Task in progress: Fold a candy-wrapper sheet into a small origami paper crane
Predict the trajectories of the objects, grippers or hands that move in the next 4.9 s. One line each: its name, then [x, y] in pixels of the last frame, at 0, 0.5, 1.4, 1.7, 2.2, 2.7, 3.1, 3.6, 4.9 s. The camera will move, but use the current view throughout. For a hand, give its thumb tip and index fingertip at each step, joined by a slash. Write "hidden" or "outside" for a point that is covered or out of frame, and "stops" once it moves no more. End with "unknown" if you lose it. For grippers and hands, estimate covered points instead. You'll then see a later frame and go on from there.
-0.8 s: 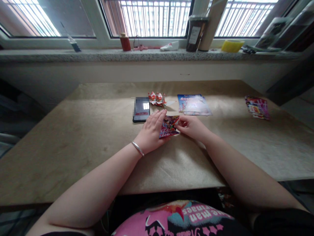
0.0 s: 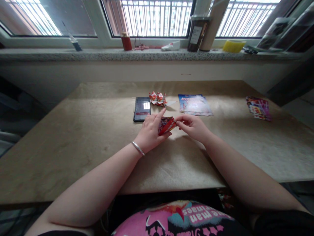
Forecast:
colorful printed wrapper sheet: [167, 125] [166, 123] [167, 115] [167, 115] [168, 115] [171, 114] [172, 116] [172, 117] [171, 120]
left hand: [169, 133]/[167, 109] [169, 132]/[167, 111] [169, 125]/[169, 119] [169, 124]/[169, 124] [167, 123]/[169, 121] [166, 123]/[167, 121] [165, 122]/[166, 120] [164, 121]/[166, 119] [168, 125]/[169, 125]
right hand: [175, 123]/[172, 123] [172, 127]/[172, 124] [175, 122]/[175, 124] [175, 124]/[174, 125] [176, 122]/[176, 124] [177, 124]/[176, 124] [179, 122]/[179, 121] [179, 121]/[177, 121] [177, 124]/[175, 123]

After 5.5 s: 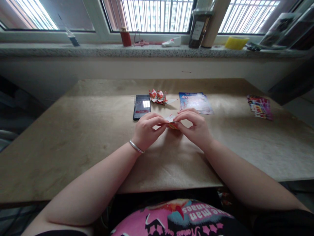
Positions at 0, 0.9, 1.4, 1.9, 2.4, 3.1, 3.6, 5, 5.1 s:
colorful printed wrapper sheet: [171, 121] [171, 122] [171, 123] [171, 124] [171, 122] [172, 119] [174, 116] [169, 116] [169, 116]
left hand: [168, 125]/[167, 124] [168, 128]/[167, 128] [168, 127]/[166, 130] [166, 126]/[164, 129] [167, 126]/[165, 129] [165, 123]/[165, 123] [161, 120]/[162, 119] stops
right hand: [176, 123]/[176, 125] [173, 127]/[172, 128] [175, 126]/[174, 128] [176, 125]/[175, 126] [176, 124]/[174, 127] [181, 120]/[179, 121] [184, 117]/[183, 118] [178, 121]/[178, 119] [177, 121]/[177, 120]

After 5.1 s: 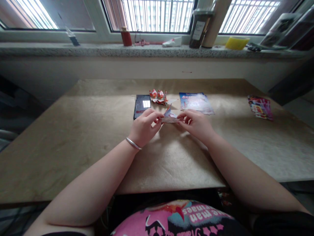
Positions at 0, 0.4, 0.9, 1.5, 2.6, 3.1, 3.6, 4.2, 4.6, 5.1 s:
colorful printed wrapper sheet: [170, 117] [168, 118] [168, 122] stops
left hand: [161, 120]/[163, 119] [161, 119]/[162, 122] [160, 118]/[159, 118] [166, 130]/[166, 132] [169, 137]/[171, 138] [169, 136]/[171, 139] [170, 138]/[171, 139] [169, 139]/[172, 138] stops
right hand: [178, 122]/[178, 120] [177, 127]/[177, 126] [179, 132]/[179, 134] [182, 131]/[181, 134] [181, 131]/[177, 132] [179, 129]/[177, 130] [180, 129]/[178, 131] [180, 128]/[179, 129] [181, 126]/[180, 128] [179, 123]/[178, 124]

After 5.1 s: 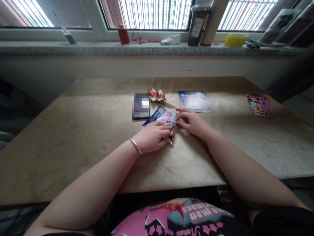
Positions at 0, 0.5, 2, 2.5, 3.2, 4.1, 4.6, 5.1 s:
left hand: [169, 140]/[173, 137] [168, 139]/[171, 140] [168, 143]/[175, 141] [169, 141]/[174, 139] [170, 141]/[177, 136] [170, 142]/[173, 130] [170, 143]/[171, 128] [169, 140]/[170, 110]
right hand: [177, 122]/[176, 122] [179, 119]/[178, 119] [177, 120]/[178, 118] [177, 119]/[176, 117] [176, 116]/[181, 116] [176, 122]/[178, 117] [178, 125]/[179, 117] [177, 128]/[176, 121]

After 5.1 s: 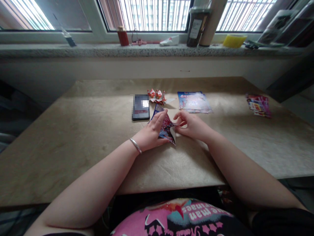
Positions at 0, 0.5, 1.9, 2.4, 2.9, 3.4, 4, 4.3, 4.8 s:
colorful printed wrapper sheet: [166, 125] [167, 128] [166, 122] [166, 123] [166, 116] stops
left hand: [169, 141]/[168, 111] [168, 138]/[172, 115] [165, 127]/[167, 113] [167, 125]/[166, 121] [166, 122]/[166, 120] [166, 123]/[168, 120] [167, 124]/[167, 121] [165, 123]/[166, 122] [166, 125]/[166, 124]
right hand: [176, 128]/[175, 121] [175, 130]/[174, 125] [171, 125]/[173, 123] [168, 129]/[169, 122] [175, 122]/[172, 120] [175, 122]/[173, 121] [175, 123]/[172, 122] [175, 122]/[173, 121] [175, 123]/[173, 124]

